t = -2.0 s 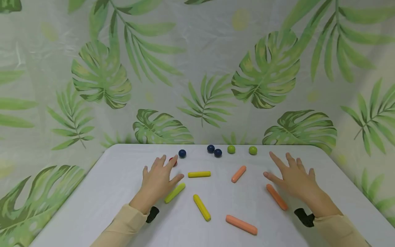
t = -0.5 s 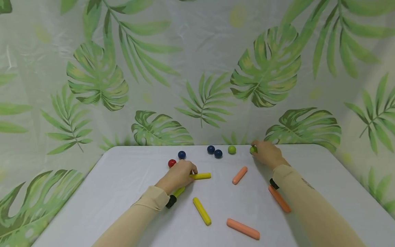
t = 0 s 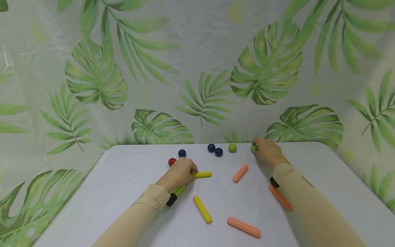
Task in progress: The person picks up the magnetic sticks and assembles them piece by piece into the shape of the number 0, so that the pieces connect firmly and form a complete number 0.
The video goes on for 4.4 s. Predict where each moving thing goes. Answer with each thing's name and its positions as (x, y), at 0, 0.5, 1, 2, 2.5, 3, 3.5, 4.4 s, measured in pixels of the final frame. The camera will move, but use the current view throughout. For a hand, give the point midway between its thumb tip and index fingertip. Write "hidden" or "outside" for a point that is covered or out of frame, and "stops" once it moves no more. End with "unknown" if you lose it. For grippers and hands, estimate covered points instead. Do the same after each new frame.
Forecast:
yellow magnetic stick: (201, 175) (202, 172) (203, 169) (205, 166) (207, 165) (208, 165) stops
green magnetic ball: (254, 148) (251, 149) (249, 149) (233, 161) (227, 165) stops
left hand: (199, 175) (200, 172) (201, 169) (203, 165) (205, 164) (206, 164) (208, 165) (205, 162)
right hand: (255, 148) (252, 148) (250, 150) (233, 162) (228, 165) stops

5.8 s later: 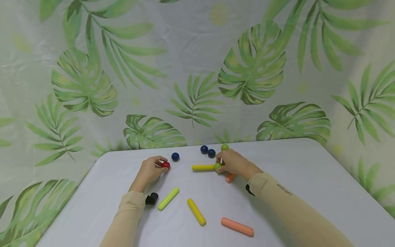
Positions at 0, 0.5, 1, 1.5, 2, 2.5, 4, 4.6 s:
red magnetic ball: (166, 165) (165, 166) (165, 166) (172, 166) (182, 168) (187, 168) stops
left hand: (171, 164) (170, 165) (170, 165) (177, 166) (186, 168) (190, 168) (188, 165) (179, 182)
right hand: (220, 168) (220, 168) (219, 169) (219, 168) (219, 168) (219, 168) (217, 165) (205, 163)

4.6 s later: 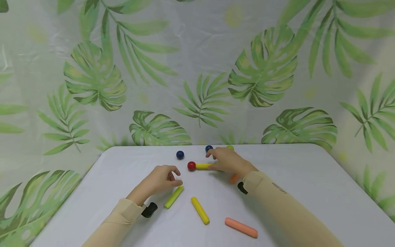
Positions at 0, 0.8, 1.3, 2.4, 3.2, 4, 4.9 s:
lime green magnetic stick: (174, 197) (174, 196) (175, 196) (183, 183) (186, 179) stops
left hand: (184, 180) (179, 195) (179, 195) (187, 181) (189, 178) (182, 166) (184, 152)
right hand: (210, 163) (193, 165) (192, 164) stops

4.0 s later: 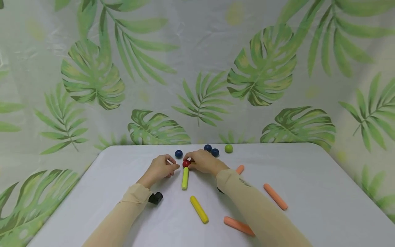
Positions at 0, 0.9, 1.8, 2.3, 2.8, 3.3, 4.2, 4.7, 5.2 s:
dark blue magnetic ball: (178, 154) (179, 154) (177, 157) (174, 168) (175, 187) (178, 194) (182, 193) stops
left hand: (181, 165) (182, 151) (182, 156) (179, 168) (179, 185) (181, 194) (184, 192) stops
right hand: (189, 164) (189, 164) (189, 164) (189, 164) (189, 164) (189, 164) (189, 164) (189, 164) (199, 169)

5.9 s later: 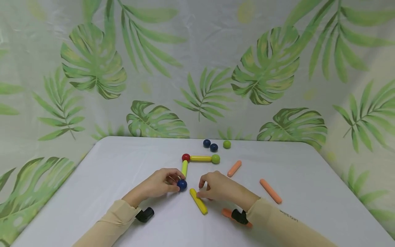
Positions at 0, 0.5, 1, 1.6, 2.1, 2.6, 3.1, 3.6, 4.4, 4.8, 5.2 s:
yellow magnetic stick: (198, 201) (197, 202) (195, 203) (186, 209) (184, 208) (182, 208) stops
right hand: (201, 193) (198, 200) (196, 200) (188, 204) (186, 203) (185, 203) (184, 202) (184, 200) (203, 181) (221, 158) (229, 143)

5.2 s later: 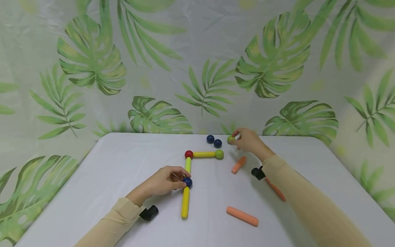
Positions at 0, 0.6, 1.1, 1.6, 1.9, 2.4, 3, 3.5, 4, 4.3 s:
green magnetic ball: (231, 140) (231, 140) (231, 140) (229, 143) (225, 149) (218, 176) (207, 215) (202, 229) (197, 233) (194, 233)
right hand: (233, 140) (232, 138) (232, 139) (231, 143) (227, 149) (220, 177) (211, 216) (206, 230) (200, 234) (198, 234)

